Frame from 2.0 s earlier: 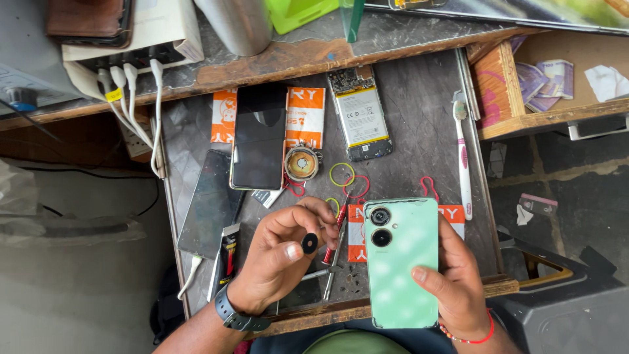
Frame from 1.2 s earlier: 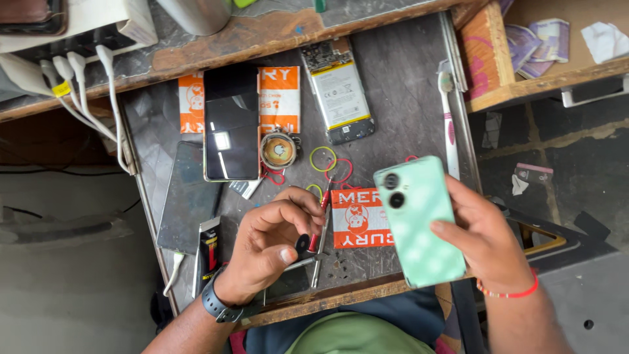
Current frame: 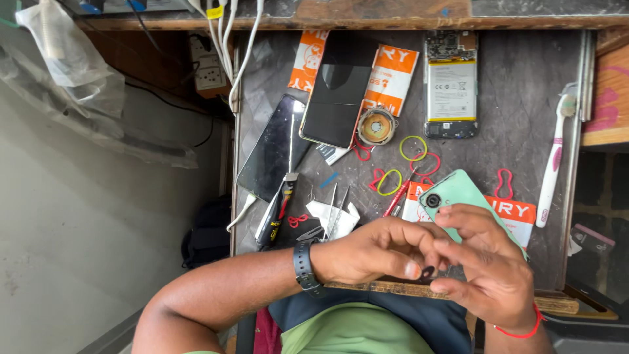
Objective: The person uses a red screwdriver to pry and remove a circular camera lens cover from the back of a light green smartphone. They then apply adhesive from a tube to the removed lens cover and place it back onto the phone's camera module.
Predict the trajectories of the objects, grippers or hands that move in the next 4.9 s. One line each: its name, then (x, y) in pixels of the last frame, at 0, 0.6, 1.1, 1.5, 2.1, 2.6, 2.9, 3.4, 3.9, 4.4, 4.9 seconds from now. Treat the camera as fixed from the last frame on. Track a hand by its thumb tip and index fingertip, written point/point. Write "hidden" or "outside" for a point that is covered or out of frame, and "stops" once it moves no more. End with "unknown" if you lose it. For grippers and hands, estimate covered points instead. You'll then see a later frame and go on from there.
round black camera lens cover: (428, 274) (429, 277) (449, 271) (438, 296) (476, 284) (500, 278) (518, 275) (536, 284) (450, 313) (475, 318) (476, 297)
black and white glue tube: (279, 209) (279, 209) (279, 209) (282, 206) (447, 255) (461, 257) (476, 255) (515, 258) (445, 264) (367, 247) (365, 294)
small black glue tube cap: hidden hidden hidden hidden (403, 283) hidden hidden hidden hidden hidden (424, 263)
left hand: (420, 272)/(424, 273) (416, 272)/(431, 269) (415, 245)/(409, 233) (293, 230)/(272, 205) (412, 293)/(401, 264) (409, 278)/(400, 280) (420, 291)/(410, 275) (405, 271)/(400, 249) (428, 299)/(415, 273) (391, 276)/(394, 244) (397, 320)/(400, 277)
right hand: (434, 286)/(440, 243) (434, 295)/(429, 266) (446, 285)/(451, 258) (444, 317)/(435, 285) (481, 298)/(474, 269) (508, 298)/(498, 262) (520, 293)/(512, 259) (540, 296)/(537, 268) (461, 334)/(448, 302) (480, 333)/(475, 304) (472, 312)/(486, 286)

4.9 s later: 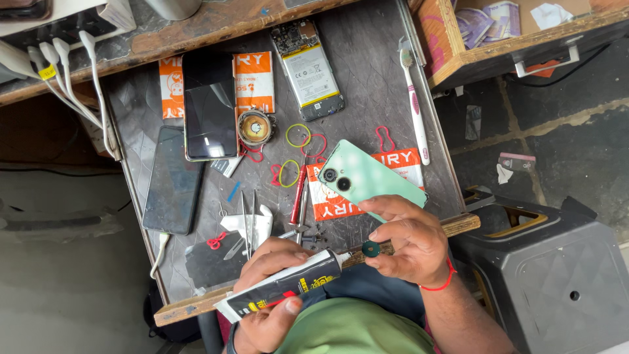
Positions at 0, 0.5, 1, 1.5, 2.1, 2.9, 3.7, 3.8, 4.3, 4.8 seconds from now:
black and white glue tube: (282, 287) (290, 286) (291, 287) (294, 287) (295, 291) (296, 291) (300, 294) stops
left hand: (298, 299)/(301, 258) (296, 303)/(309, 260) (298, 303)/(311, 262) (300, 303)/(312, 264) (303, 311)/(315, 270) (302, 312)/(314, 271) (306, 316)/(320, 275) stops
right hand: (371, 264)/(376, 236) (368, 267)/(375, 240) (368, 269)/(374, 240) (370, 264)/(376, 237) (372, 269)/(377, 238) (371, 269)/(378, 239) (371, 271)/(377, 241) (370, 274)/(377, 241) (371, 279)/(376, 246) (368, 279)/(374, 247)

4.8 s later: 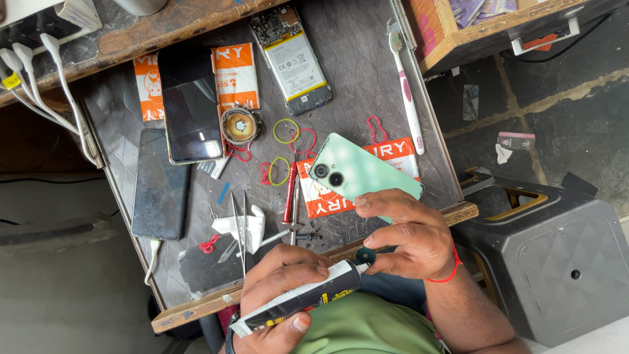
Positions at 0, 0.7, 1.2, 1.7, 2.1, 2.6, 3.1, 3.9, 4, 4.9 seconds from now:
round black camera lens cover: (366, 256) (363, 258) (364, 260) (372, 257) (402, 311) (399, 296) (391, 315) (387, 317) (388, 317) (387, 330)
black and white glue tube: (299, 297) (299, 295) (299, 293) (276, 302) (334, 281) (357, 266) (354, 270) (361, 267) (360, 266) (351, 272)
small black glue tube cap: (303, 236) (303, 236) (303, 236) (303, 236) (303, 236) (303, 236) (303, 240) (304, 248) (303, 245) (312, 252)
left hand: (306, 319)/(319, 275) (306, 317)/(319, 272) (306, 315)/(319, 269) (269, 324)/(300, 282) (337, 288)/(326, 280) (240, 261)/(236, 249) (295, 260)/(300, 240) (302, 250)/(303, 241) (303, 250)/(300, 233) (308, 255)/(305, 245)
right hand: (367, 275)/(371, 242) (363, 278)/(370, 243) (363, 279)/(370, 244) (374, 275)/(376, 243) (411, 320)/(396, 304) (395, 295)/(393, 289) (411, 323)/(387, 306) (407, 330)/(383, 309) (408, 329)/(384, 309) (408, 342)/(383, 321)

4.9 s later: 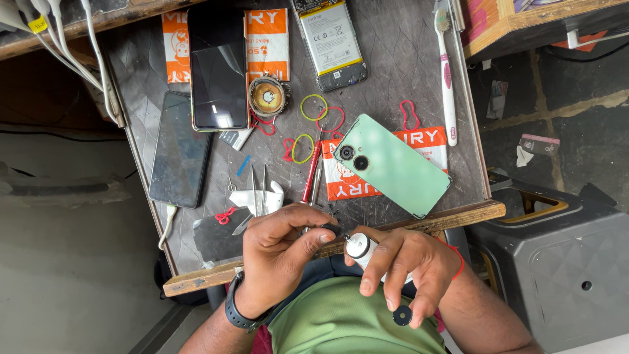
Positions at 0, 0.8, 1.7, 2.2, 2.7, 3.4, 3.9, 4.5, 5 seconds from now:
round black camera lens cover: (402, 316) (406, 319) (409, 321) (408, 322) (409, 328) (408, 331) (407, 341) stops
black and white glue tube: (370, 255) (370, 257) (369, 257) (370, 258) (370, 263) (372, 264) (372, 273) (373, 279) (373, 279)
small black glue tube cap: (331, 230) (333, 232) (334, 233) (335, 235) (336, 242) (343, 253) (335, 254) (338, 264) (338, 262)
left hand: (330, 232)/(327, 222) (332, 234)/(329, 224) (332, 236)/(330, 227) (331, 237)/(330, 229) (333, 245)/(329, 234) (335, 253)/(336, 244) (328, 256)/(330, 247) (331, 264)/(335, 255) (333, 262)/(335, 254)
right hand: (423, 330)/(398, 306) (425, 332)/(400, 309) (429, 336)/(404, 311) (427, 336)/(403, 313) (426, 341)/(404, 319) (425, 343)/(403, 322) (426, 352)/(405, 331) (428, 353)/(405, 338) outside/(406, 340)

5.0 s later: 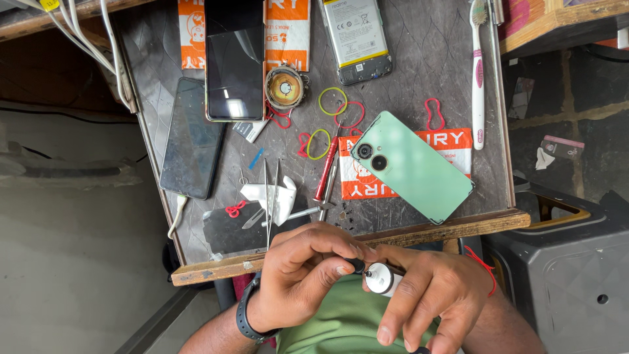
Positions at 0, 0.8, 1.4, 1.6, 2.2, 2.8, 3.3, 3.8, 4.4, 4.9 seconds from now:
light green smartphone: (413, 167) (413, 167) (413, 167) (413, 167) (413, 167) (413, 167) (413, 167) (411, 163) (421, 166) (378, 234)
round black camera lens cover: (422, 351) (420, 345) (424, 338) (426, 309) (409, 263) (392, 292) (376, 281) (332, 224) (324, 220) (342, 207)
black and white glue tube: (386, 281) (386, 274) (369, 266) (277, 233) (220, 209) stops
small black glue tube cap: (355, 265) (353, 255) (352, 250) (259, 202) (237, 161) stops
left hand: (348, 263)/(350, 255) (371, 282)/(374, 262) (373, 287)/(379, 245) (288, 237)/(277, 191) (346, 268)/(351, 252) (376, 304)/(399, 282) (368, 297)/(385, 271) (338, 240)/(327, 212) (329, 234)/(315, 208) (343, 218)/(335, 197)
right hand: outside/(418, 346) outside/(412, 333) (444, 349)/(416, 329) (440, 325)/(420, 297) (410, 280)/(411, 252) (398, 308)/(400, 284) (397, 305)/(389, 259) (401, 188)/(426, 122) (407, 169)/(406, 133) (380, 230)/(380, 194)

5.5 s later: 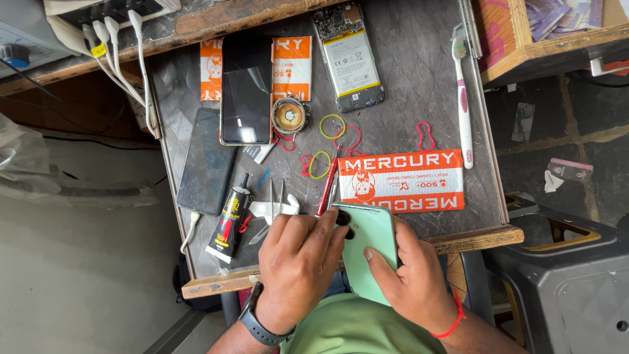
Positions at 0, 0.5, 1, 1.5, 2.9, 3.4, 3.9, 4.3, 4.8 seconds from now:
light green smartphone: (369, 254) (368, 257) (370, 262) (371, 264) (368, 273) (366, 276) (368, 278) (375, 306) (374, 335)
round black camera lens cover: (342, 218) (343, 222) (344, 225) (343, 226) (342, 244) (341, 249) (340, 252) (364, 260) (373, 314)
left hand: (341, 229)/(334, 211) (337, 236)/(336, 212) (337, 236)/(339, 213) (339, 233)/(339, 214) (339, 253)/(338, 224) (341, 254)/(338, 230) (341, 255)/(338, 230) (349, 266)/(355, 242) (357, 320)/(365, 298)
right hand: (370, 252)/(373, 214) (370, 259)/(371, 221) (371, 264)/(371, 224) (372, 266)/(370, 224) (374, 272)/(369, 242) (372, 277)/(369, 245) (374, 280)/(371, 248) (382, 298)/(400, 237) (392, 321)/(385, 299)

